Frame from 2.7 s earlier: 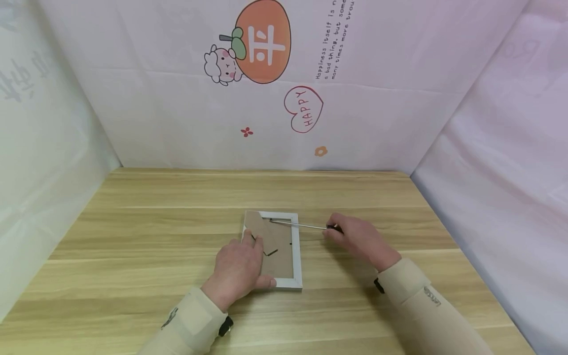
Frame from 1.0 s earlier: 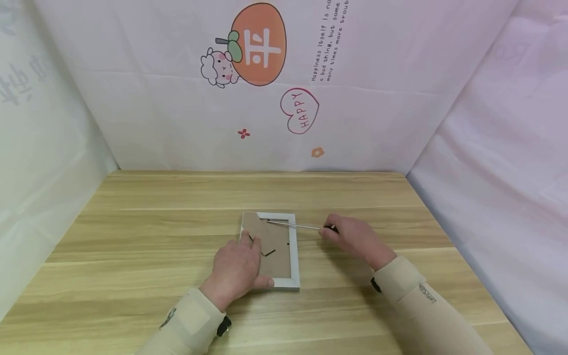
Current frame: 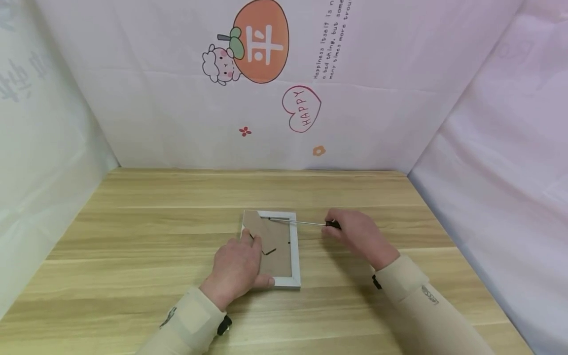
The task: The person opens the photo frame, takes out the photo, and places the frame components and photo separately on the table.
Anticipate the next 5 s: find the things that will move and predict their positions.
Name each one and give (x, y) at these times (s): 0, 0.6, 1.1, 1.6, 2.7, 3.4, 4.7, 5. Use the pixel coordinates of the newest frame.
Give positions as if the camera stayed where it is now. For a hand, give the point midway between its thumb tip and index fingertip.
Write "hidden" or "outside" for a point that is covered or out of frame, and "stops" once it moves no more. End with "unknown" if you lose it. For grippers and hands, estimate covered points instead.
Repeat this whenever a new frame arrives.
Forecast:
black-handled screwdriver: (311, 223) (310, 223) (309, 223) (310, 223) (307, 220) (305, 213) (302, 217) (300, 212)
right hand: (331, 230) (330, 229) (329, 228) (330, 229) (327, 224) (326, 213) (325, 220) (321, 213)

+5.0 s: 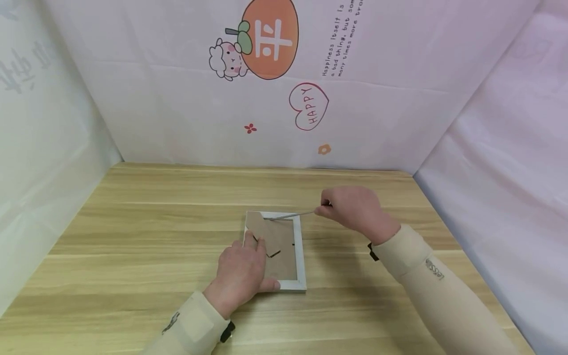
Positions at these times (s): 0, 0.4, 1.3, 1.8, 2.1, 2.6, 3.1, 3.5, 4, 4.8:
black-handled screwdriver: (306, 212) (306, 209) (306, 204) (306, 204) (303, 204) (304, 201) (311, 199) (316, 210) (322, 224) (323, 227)
right hand: (328, 214) (327, 208) (326, 199) (326, 201) (324, 201) (324, 197) (334, 201) (339, 219) (344, 235) (346, 239)

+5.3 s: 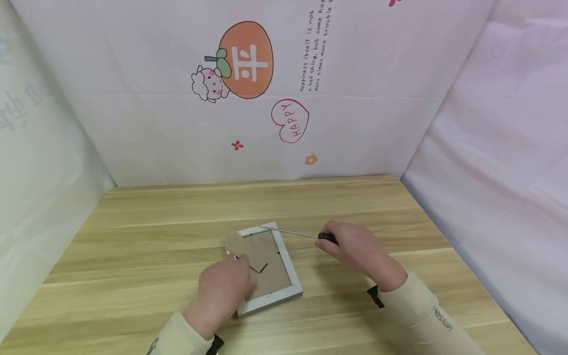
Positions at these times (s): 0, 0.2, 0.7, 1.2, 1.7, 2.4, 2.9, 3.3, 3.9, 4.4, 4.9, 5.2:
white photo frame with brown backing: (263, 265) (263, 266) (263, 265) (264, 264) (266, 263) (266, 266) (266, 266) (266, 266) (266, 263) (265, 260) (262, 256) (258, 254)
left hand: (249, 276) (240, 262) (246, 259) (248, 260) (251, 273) (252, 279) (251, 284) (252, 279) stops

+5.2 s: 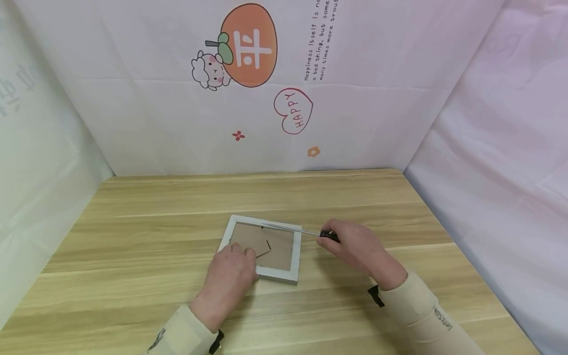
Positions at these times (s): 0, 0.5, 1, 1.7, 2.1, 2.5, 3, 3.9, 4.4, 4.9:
black-handled screwdriver: (306, 233) (305, 232) (303, 233) (299, 232) (298, 229) (295, 229) (296, 231) (295, 229) (297, 227) (297, 223)
left hand: (255, 271) (257, 271) (258, 273) (248, 265) stops
right hand: (327, 240) (326, 241) (324, 241) (320, 237) (319, 233) (315, 235) (315, 234) (313, 235) (316, 231) (317, 224)

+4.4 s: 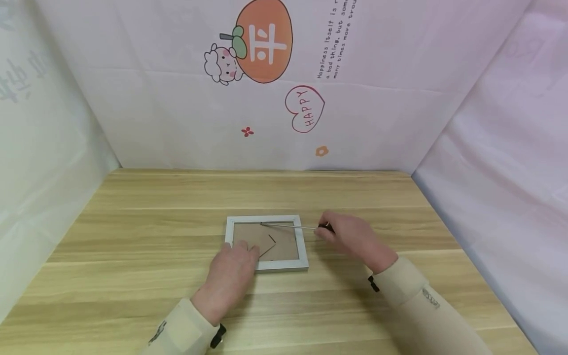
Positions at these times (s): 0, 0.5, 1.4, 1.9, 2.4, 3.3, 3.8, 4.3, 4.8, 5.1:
right hand: (324, 232) (325, 225) (328, 232) (326, 233) (326, 229) (327, 221) (330, 227) (326, 228) (326, 223) (327, 221)

